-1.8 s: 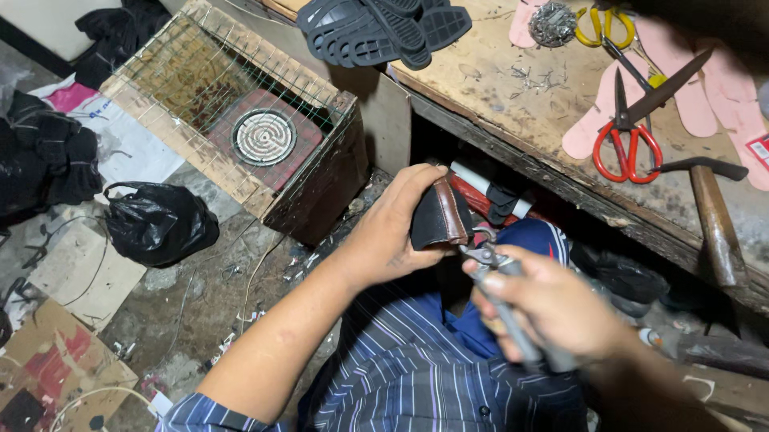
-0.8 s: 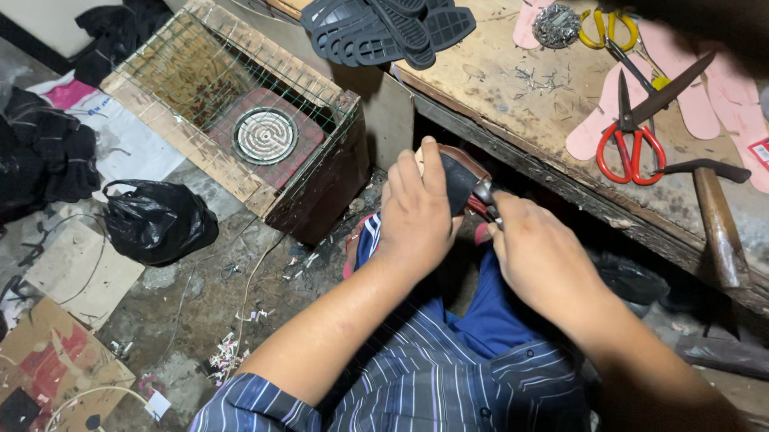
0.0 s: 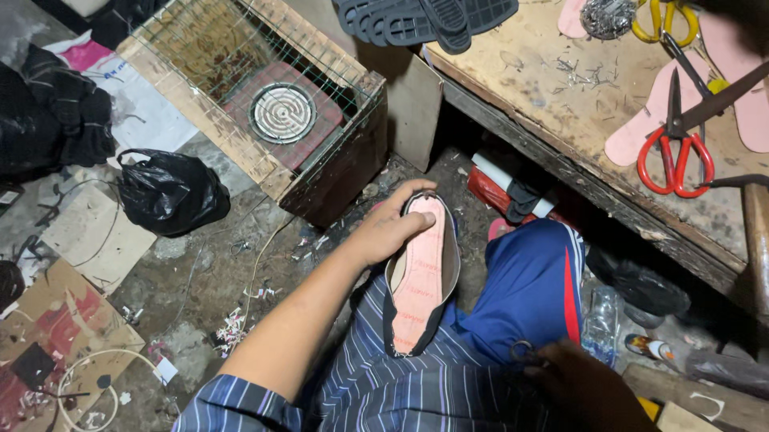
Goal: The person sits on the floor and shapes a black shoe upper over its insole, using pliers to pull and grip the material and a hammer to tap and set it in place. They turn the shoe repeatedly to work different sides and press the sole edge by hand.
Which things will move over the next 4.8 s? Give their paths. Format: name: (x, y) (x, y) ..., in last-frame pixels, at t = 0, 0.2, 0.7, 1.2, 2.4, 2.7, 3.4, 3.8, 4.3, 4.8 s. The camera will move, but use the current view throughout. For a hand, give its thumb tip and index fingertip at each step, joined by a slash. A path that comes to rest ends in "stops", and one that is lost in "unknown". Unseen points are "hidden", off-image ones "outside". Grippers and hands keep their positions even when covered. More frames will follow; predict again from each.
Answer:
black shoe upper on wooden last with pink insole: (421, 276) (425, 276) (424, 274) (428, 259) (430, 281) (438, 292) (428, 263) (398, 238) (422, 249) (402, 232)
left hand: (429, 220)/(431, 182) (437, 207)/(440, 190) (441, 210)/(444, 189) (425, 250)/(429, 224) (430, 264)/(438, 243) (436, 288)/(443, 261) (410, 224)/(422, 209) (356, 199)/(379, 185) (397, 200)/(414, 204) (373, 157)/(401, 180)
right hand: (519, 359)/(525, 340) (497, 309)/(507, 285) (467, 238)/(469, 233) (467, 262)/(472, 253) (495, 243)/(471, 214) (496, 261)/(459, 235) (480, 264)/(476, 234) (599, 156)/(601, 147) unknown

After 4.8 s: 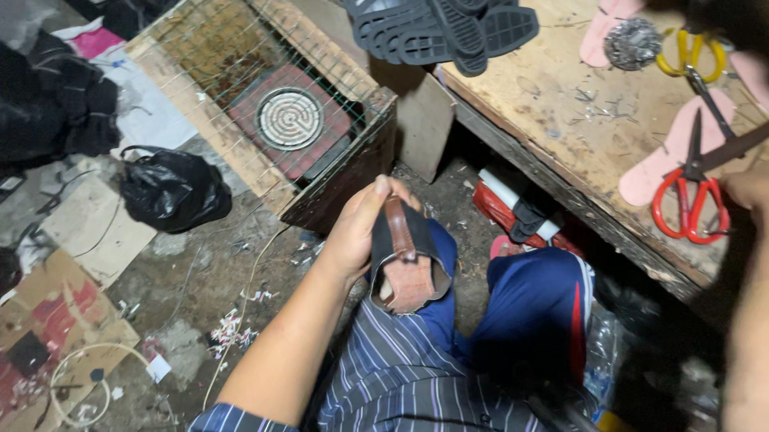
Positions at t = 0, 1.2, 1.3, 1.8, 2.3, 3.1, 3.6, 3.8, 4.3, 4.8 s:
black shoe upper on wooden last with pink insole: (406, 258) (421, 297) (419, 294) (413, 250) (411, 221) (429, 230) (463, 244) (476, 261) (496, 294) (497, 332)
thin pointed metal rod: hidden outside outside (740, 145) (692, 138) (599, 209) (515, 272) (524, 293) (543, 321) hidden
left hand: (380, 180)/(407, 203) (400, 238)/(419, 256) (398, 232)/(418, 251) (377, 178)/(402, 198) (369, 144)/(394, 166) (397, 159)/(425, 178) (437, 190)/(449, 201) (474, 253)/(453, 220) (506, 326)/(491, 262) (510, 357)/(502, 325)
right hand: (691, 188)/(740, 171) outside (753, 149)/outside (689, 150)/(702, 161) (691, 149)/(702, 150) (674, 191)/(669, 187) (533, 294)/(528, 273) (529, 300)/(530, 283) (543, 320)/(548, 307) (543, 337)/(549, 326)

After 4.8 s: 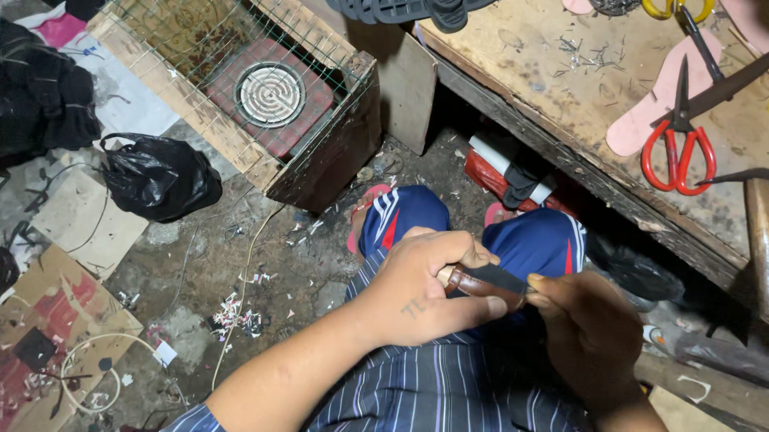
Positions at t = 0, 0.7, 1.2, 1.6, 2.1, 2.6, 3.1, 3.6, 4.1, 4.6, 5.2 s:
black shoe upper on wooden last with pink insole: (483, 286) (472, 278) (422, 221) (433, 256) (446, 267) (449, 226) (457, 218) (495, 262) (485, 234) (421, 237) (412, 265)
metal pincer pliers: (559, 366) (559, 366) (559, 366) hidden hidden hidden (582, 329) (533, 311) (526, 281) (462, 253) hidden
thin pointed metal rod: hidden hidden (718, 107) (731, 128) stops
left hand: (497, 309)/(488, 279) (477, 290)/(466, 257) (399, 150)/(419, 152) (429, 171)/(451, 172) (472, 237)/(476, 186) (453, 235)/(453, 162) (460, 247)/(462, 174) (483, 288)/(510, 216) (482, 260)/(490, 185) (424, 195)/(417, 143) (414, 195)/(434, 176)
right hand: (533, 291)/(537, 280) (529, 272)/(527, 265) (701, 147)/(717, 136) (552, 185)/(558, 160) (487, 216)/(480, 205) (522, 290)/(526, 263) (536, 329)/(542, 297) (523, 341)/(513, 295) (499, 285)/(510, 264) (469, 264)/(468, 262) (508, 313)/(516, 298)

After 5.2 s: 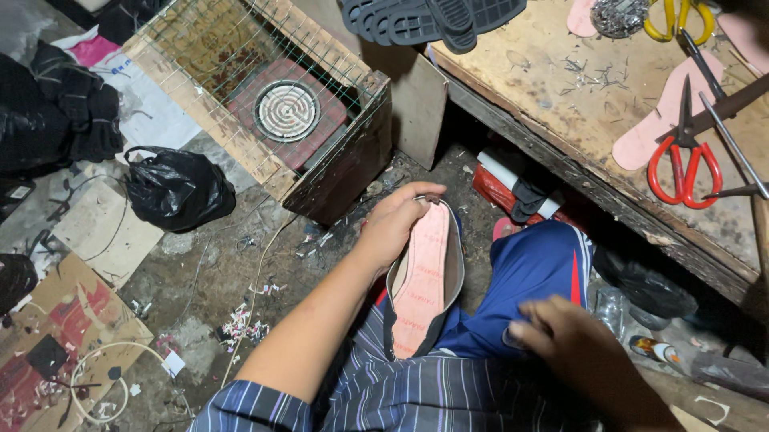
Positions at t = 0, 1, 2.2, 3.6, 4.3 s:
black shoe upper on wooden last with pink insole: (423, 276) (448, 278) (492, 256) (484, 246) (489, 246)
metal pincer pliers: hidden (534, 356) (534, 356) (468, 288) (472, 282)
left hand: (426, 208)/(445, 190) (449, 272)/(457, 240) (427, 276)/(414, 263) (432, 272)/(446, 251) (437, 272)/(449, 234)
right hand: (518, 327)/(526, 313) (497, 261)/(487, 234) (536, 290)/(530, 254) (474, 305)/(477, 283) (474, 300)/(479, 280)

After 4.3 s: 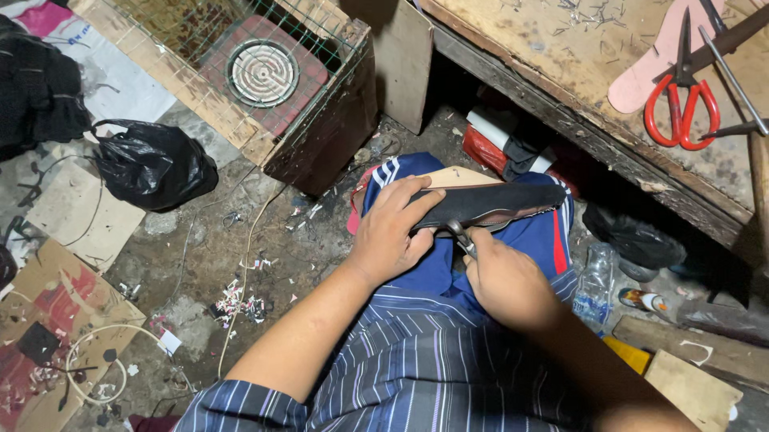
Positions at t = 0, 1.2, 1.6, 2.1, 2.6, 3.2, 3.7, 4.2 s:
black shoe upper on wooden last with pink insole: (481, 202) (491, 200) (489, 194) (483, 210) (491, 207) (493, 209) (495, 210) (499, 212)
metal pincer pliers: (464, 240) (500, 235) (505, 254) (519, 240) (518, 234) (514, 257) (524, 243) (537, 305)
wooden-handled hammer: (762, 180) (762, 180) (762, 180) (762, 180) (762, 180) (762, 180) (762, 180) outside
left hand: (428, 232)/(439, 192) (451, 224)/(463, 179) (477, 208)/(477, 169) (465, 225)/(466, 187) (491, 214)/(486, 185) (504, 216)/(497, 190) (515, 220)/(495, 191) (516, 230)/(506, 194)
right hand: (466, 260)/(471, 240) (508, 256)/(517, 244) (498, 254)/(493, 235) (511, 251)/(514, 223) (508, 259)/(511, 237) (505, 265)/(497, 254) (529, 268)/(538, 241) (681, 231)/(726, 225)

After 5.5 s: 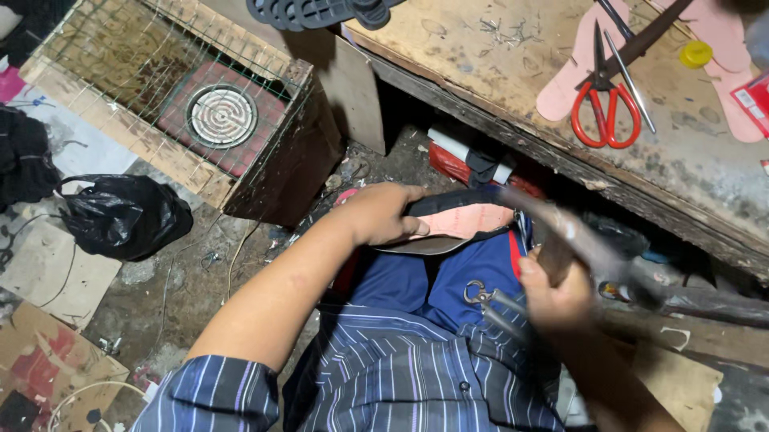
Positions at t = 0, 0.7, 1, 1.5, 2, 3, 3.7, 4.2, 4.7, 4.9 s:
black shoe upper on wooden last with pink insole: (447, 221) (441, 221) (453, 222) (453, 193) (429, 227) (415, 224) (407, 221) (418, 217) stops
metal pincer pliers: (505, 312) (505, 312) (505, 312) (505, 312) (516, 288) (471, 252) (478, 250) (475, 254) (416, 265) (413, 266)
wooden-handled hammer: (562, 250) (554, 249) (558, 206) (690, 188) stops
left hand: (423, 234)/(428, 195) (404, 230)/(407, 200) (416, 242)/(419, 206) (443, 190)/(424, 147) (410, 237)/(403, 188) (437, 241)/(438, 205) (442, 231)/(436, 207) (398, 249)/(404, 199) (394, 269)/(392, 210) (397, 271)/(400, 214)
right hand: (513, 256)/(524, 242) (489, 247)/(505, 229) (547, 233)/(573, 216) (608, 247)/(628, 230) (502, 312)/(492, 283) (479, 279)/(490, 270) (474, 271)/(482, 250) (453, 272)/(454, 251) (424, 290)/(421, 259) (417, 279)/(419, 260)

